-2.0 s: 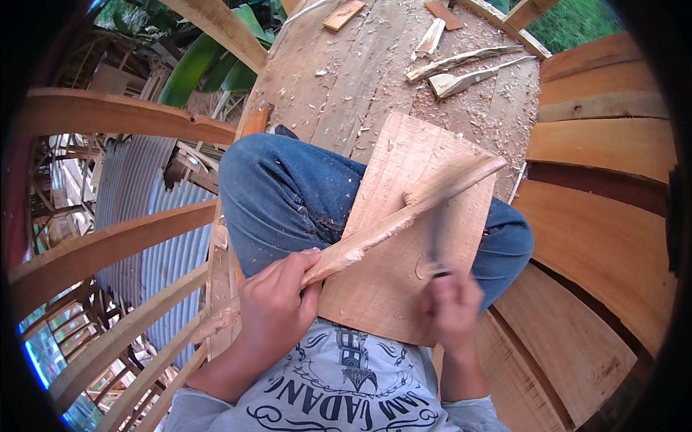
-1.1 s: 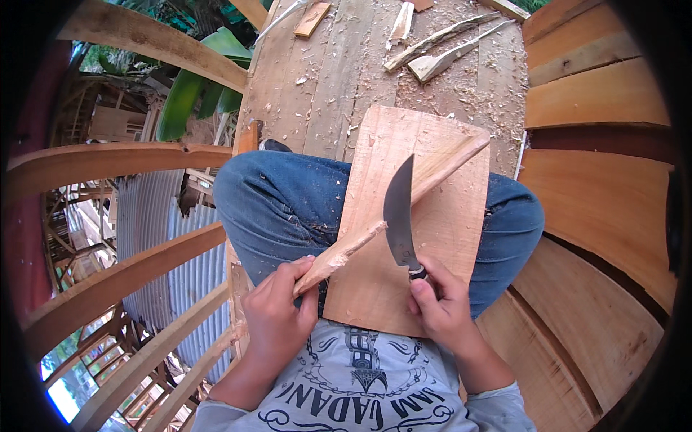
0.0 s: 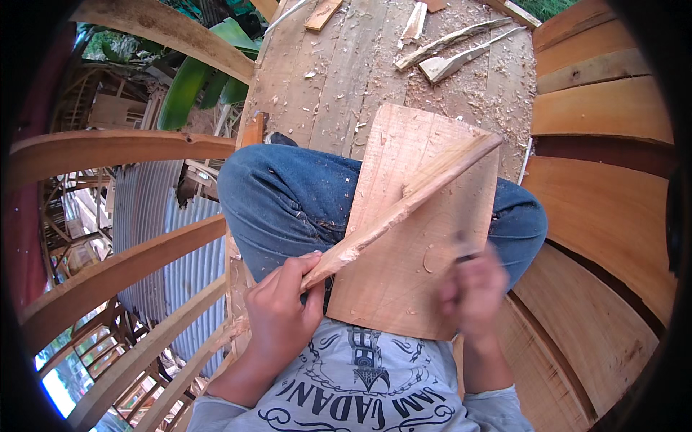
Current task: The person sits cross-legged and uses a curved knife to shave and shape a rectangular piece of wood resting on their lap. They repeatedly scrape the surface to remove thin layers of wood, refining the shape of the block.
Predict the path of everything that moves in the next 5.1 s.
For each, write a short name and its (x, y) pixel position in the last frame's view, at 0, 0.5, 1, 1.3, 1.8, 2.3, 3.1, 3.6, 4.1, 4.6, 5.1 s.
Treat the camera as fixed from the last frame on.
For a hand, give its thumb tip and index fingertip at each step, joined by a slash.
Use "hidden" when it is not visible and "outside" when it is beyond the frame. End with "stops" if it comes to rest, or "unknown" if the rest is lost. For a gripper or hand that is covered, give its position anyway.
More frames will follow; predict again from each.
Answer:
curved knife: (463, 229) (417, 232) (521, 214) (421, 225) (417, 226) (445, 223) (533, 208) (418, 227) (417, 222) (475, 232) (464, 218)
right hand: (453, 269)/(436, 247) (431, 276)/(411, 261) (518, 251)/(475, 235) (431, 275)/(417, 253) (429, 271)/(413, 259) (452, 261)/(441, 244) (503, 238)/(487, 218) (433, 271)/(429, 251) (428, 267)/(416, 247) (481, 249)/(436, 284) (453, 261)/(453, 238)

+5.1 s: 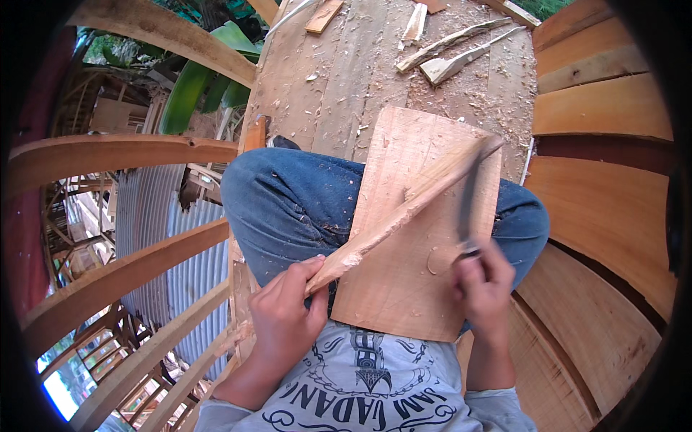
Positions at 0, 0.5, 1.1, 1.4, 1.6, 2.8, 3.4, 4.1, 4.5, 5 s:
curved knife: (467, 219) (422, 229) (423, 226) (422, 232) (532, 205) (436, 221) (422, 228) (462, 221) (455, 227) (417, 236)
right hand: (457, 262)/(457, 240) (446, 263)/(445, 241) (436, 275)/(430, 249) (446, 273)/(440, 246) (516, 233)/(507, 212) (447, 268)/(446, 241) (438, 274)/(434, 256) (464, 262)/(445, 249) (454, 270)/(448, 251) (447, 275)/(448, 247)

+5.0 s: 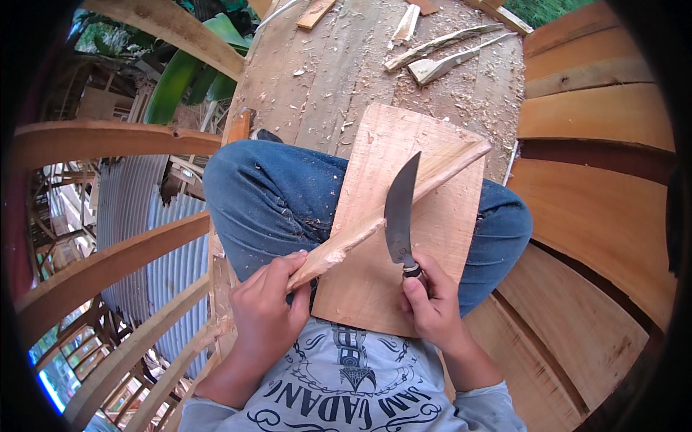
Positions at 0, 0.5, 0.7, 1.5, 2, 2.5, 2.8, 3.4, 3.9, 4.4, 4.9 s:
curved knife: (399, 232) (406, 223) (398, 223) (401, 224) (403, 226) (438, 223) (433, 227) (450, 224) (402, 226) (499, 222) (515, 225)
right hand: (429, 271)/(430, 243) (408, 277)/(406, 245) (410, 278)/(392, 257) (423, 268)/(428, 237) (413, 273)/(405, 241) (436, 261)/(429, 237) (438, 275)/(428, 245) (455, 261)/(447, 236) (411, 274)/(406, 246) (480, 262)/(456, 242) (491, 262)/(471, 237)

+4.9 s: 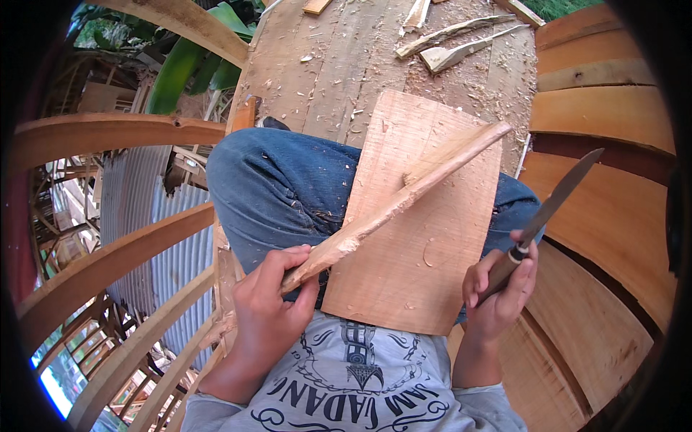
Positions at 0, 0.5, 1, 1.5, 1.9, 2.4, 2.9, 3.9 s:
curved knife: (536, 225) (525, 220) (499, 217) (416, 216) (421, 217) (500, 206) (422, 213) (421, 217)
right hand: (511, 262)/(491, 235) (505, 258)/(491, 230) (474, 258)/(463, 227) (455, 260)/(442, 239) (436, 260)/(424, 239) (482, 247)/(472, 220) (440, 257)/(436, 230) (436, 264)/(431, 236)

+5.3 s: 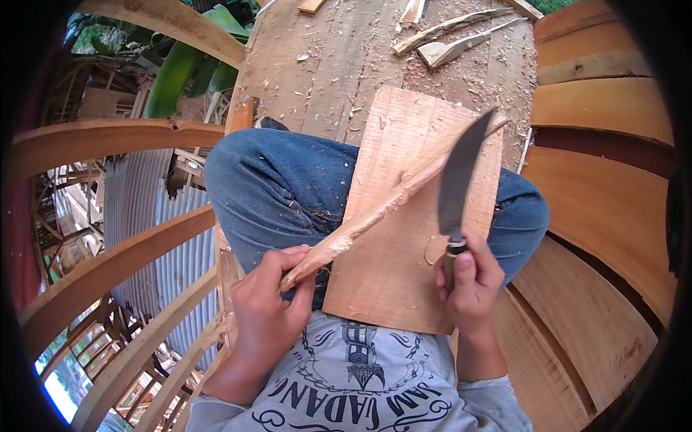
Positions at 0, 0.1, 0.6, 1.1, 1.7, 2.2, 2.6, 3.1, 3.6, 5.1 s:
curved knife: (452, 207) (433, 208) (421, 210) (416, 215) (475, 207) (479, 206) (422, 218) (480, 204) (502, 213) (513, 204)
right hand: (457, 254)/(449, 224) (448, 257)/(438, 227) (440, 255)/(428, 232) (440, 266)/(430, 242) (457, 259)/(451, 236) (473, 253)/(464, 225) (447, 263)/(437, 233) (471, 254)/(457, 228) (492, 255)/(477, 227) (462, 259)/(456, 232)

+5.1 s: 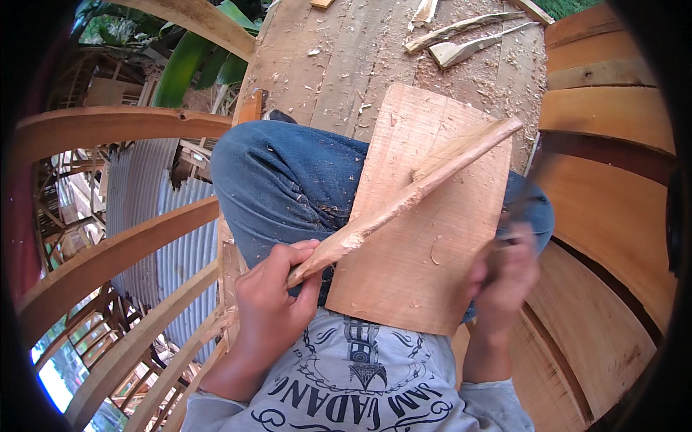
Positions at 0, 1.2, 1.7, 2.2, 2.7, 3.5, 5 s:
curved knife: (519, 205) (423, 223) (423, 218) (419, 209) (486, 213) (441, 252) (429, 241)
long partly carved wood piece: (378, 216) (377, 215) (378, 217) (377, 213) (372, 210) (404, 233) (391, 240)
left hand: (317, 261)/(306, 260) (316, 261)/(305, 257) (317, 262)/(307, 259) (316, 261)/(306, 259) (314, 260)/(302, 256) (338, 315)/(337, 251) (334, 327)/(337, 260)
right hand: (467, 259)/(461, 231) (457, 255)/(412, 261) (436, 267)/(423, 245) (436, 257)/(432, 245) (467, 259)/(454, 258) (445, 273)/(459, 274) (436, 253)/(476, 267)

